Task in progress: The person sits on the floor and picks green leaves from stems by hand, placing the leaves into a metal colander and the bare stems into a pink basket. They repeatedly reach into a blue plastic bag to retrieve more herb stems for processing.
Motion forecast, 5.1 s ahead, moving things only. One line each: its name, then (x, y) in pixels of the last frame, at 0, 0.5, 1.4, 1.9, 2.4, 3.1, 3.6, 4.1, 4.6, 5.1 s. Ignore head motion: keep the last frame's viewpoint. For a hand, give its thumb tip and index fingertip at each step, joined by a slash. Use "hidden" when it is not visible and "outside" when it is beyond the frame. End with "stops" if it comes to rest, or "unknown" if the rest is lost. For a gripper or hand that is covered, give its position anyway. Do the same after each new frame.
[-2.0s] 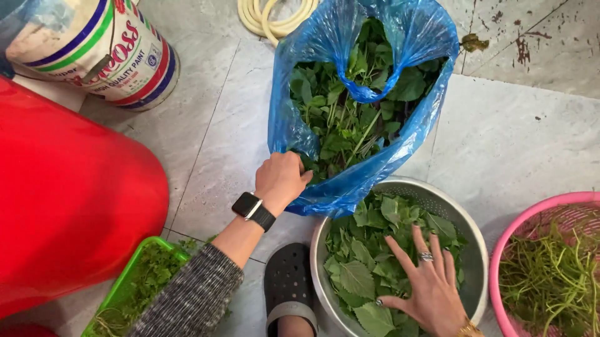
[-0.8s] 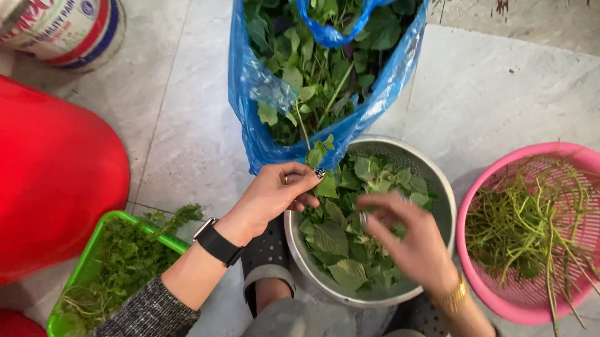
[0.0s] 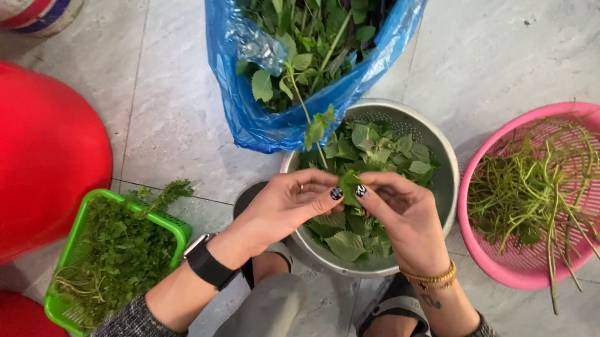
leafy herb stem: (294, 86) (294, 86) (294, 86) (294, 86) (297, 84) (459, 102) (432, 119) (441, 124) (411, 130) (434, 129)
single green leaf: (350, 188) (398, 232) hidden hidden hidden hidden hidden hidden hidden hidden
left hand: (335, 199)/(342, 184) (400, 228)/(404, 219) (391, 238)/(378, 214) (333, 200)/(335, 215) (338, 212)/(340, 221) (367, 179)/(376, 185) (428, 229)/(427, 209) (410, 211)/(411, 205) (400, 201)/(409, 195) (402, 206)/(417, 197)
right hand: (359, 194)/(358, 179) (408, 240)/(402, 210) (541, 219)/(536, 200) (362, 171)/(347, 163) (339, 143)/(317, 151) (427, 240)/(417, 229) (422, 250)/(411, 240) (430, 250)/(423, 239) (419, 251)/(408, 244) (423, 252)/(412, 243)

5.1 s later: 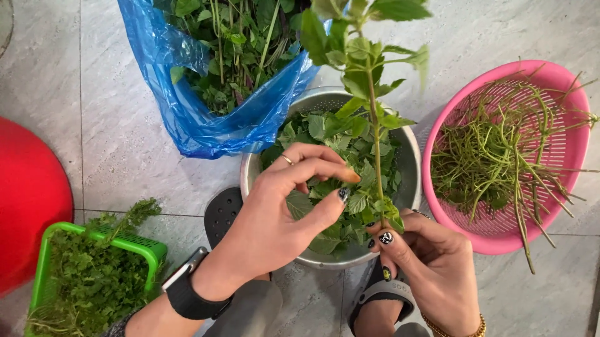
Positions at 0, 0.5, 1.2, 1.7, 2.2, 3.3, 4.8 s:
leafy herb stem: (373, 108) (381, 106) (381, 108) (426, 111) (416, 111) (402, 120) (395, 122)
left hand: (340, 193)/(356, 180) (355, 201)/(364, 192) (355, 201)/(366, 193) (356, 208)/(366, 201) (352, 201)/(362, 188) (370, 217)/(369, 213) (364, 210)/(364, 190)
right hand: (382, 234)/(373, 227) (384, 235)/(375, 228) (383, 234)/(375, 228) (379, 236)/(380, 228) stops

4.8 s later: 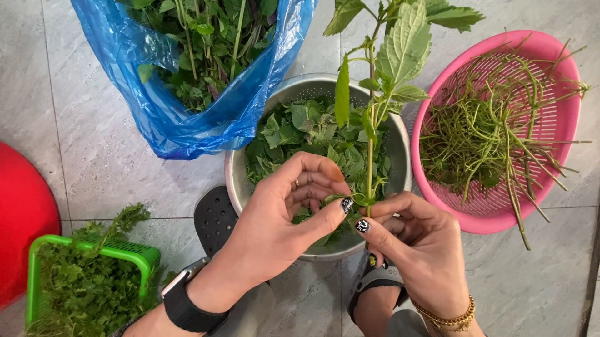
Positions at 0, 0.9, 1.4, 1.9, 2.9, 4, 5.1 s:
leafy herb stem: (372, 108) (369, 108) (403, 104) (511, 106) outside (587, 92) (369, 103)
left hand: (343, 204)/(343, 182) (330, 198)/(333, 178) (324, 211)/(321, 210) (487, 192)/(491, 188) (570, 164)/(580, 160) (528, 172)/(529, 169) (346, 197)/(353, 175)
right hand: (361, 226)/(368, 217) (361, 228)/(366, 218) (382, 218)/(387, 207) (461, 219)/(465, 215) (599, 218)/(589, 207) (519, 211)/(510, 207) (371, 216)/(367, 206)

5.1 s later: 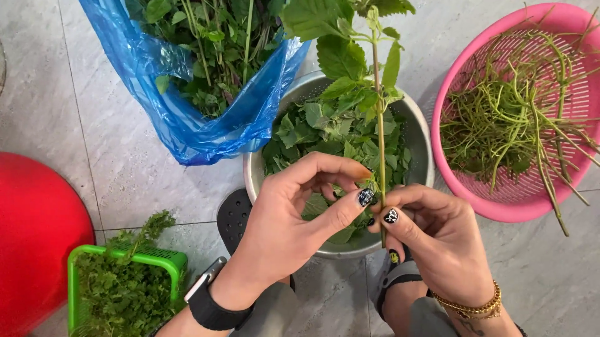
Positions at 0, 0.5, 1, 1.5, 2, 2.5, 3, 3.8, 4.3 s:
leafy herb stem: (378, 98) (374, 100) (434, 115) (368, 120) (362, 118) (347, 126) (353, 127) (365, 117) (370, 117)
left hand: (359, 196)/(366, 173) (360, 193)/(369, 182) (374, 215)/(381, 206) (364, 231)/(371, 222) (367, 229)/(372, 224) (369, 230)/(371, 224) (369, 225)/(368, 227) (364, 223)/(371, 215) (370, 217)/(367, 215)
right hand: (387, 214)/(383, 204) (387, 213)/(375, 199) (395, 212)/(387, 209) (384, 235)/(384, 232) (386, 234)/(382, 231) (385, 235)/(386, 228) (387, 233)/(383, 225) (388, 227)/(390, 228) (387, 228)/(390, 229)

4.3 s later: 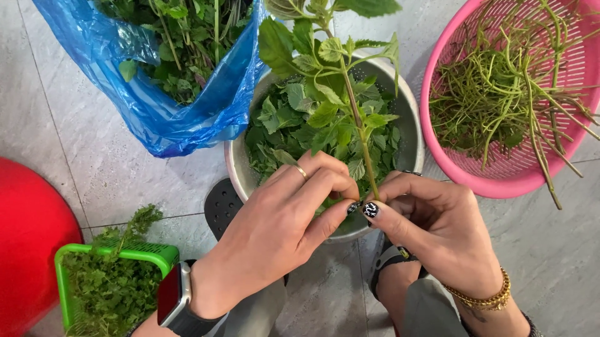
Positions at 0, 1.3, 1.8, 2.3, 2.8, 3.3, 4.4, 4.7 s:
leafy herb stem: (351, 94) (364, 92) (356, 93) (349, 97) (347, 98) (312, 83) (409, 116) (392, 126)
left hand: (350, 203)/(348, 200) (346, 201)/(351, 190) (349, 198)/(351, 195) (349, 197)/(349, 192) (356, 183)/(365, 168) (339, 143)/(347, 136) (377, 193)/(397, 196) (351, 176)/(350, 174)
right hand: (372, 212)/(376, 213) (376, 205)/(375, 205) (374, 207)/(374, 208) (371, 210)/(376, 210) (371, 208)/(369, 205) (349, 232)/(352, 235) (396, 173)/(380, 165) (392, 175)/(383, 169)

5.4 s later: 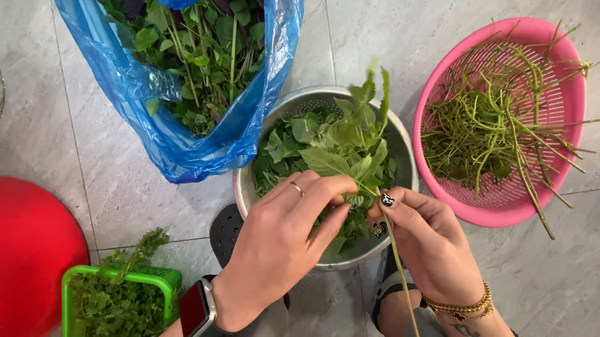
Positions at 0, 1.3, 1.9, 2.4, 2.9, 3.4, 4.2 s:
leafy herb stem: (364, 168) (353, 170) (360, 163) (357, 161) (349, 167) (345, 170) (345, 175)
left hand: (345, 205)/(351, 189) (345, 195)/(337, 196) (350, 214)/(340, 191) (335, 194)/(337, 198) (337, 198)/(334, 203) (321, 196)/(329, 192) (324, 210)/(334, 208)
right hand: (388, 205)/(379, 212) (373, 209)/(365, 222) (375, 208)/(368, 221) (375, 212)/(372, 225) (370, 213)/(365, 229) stops

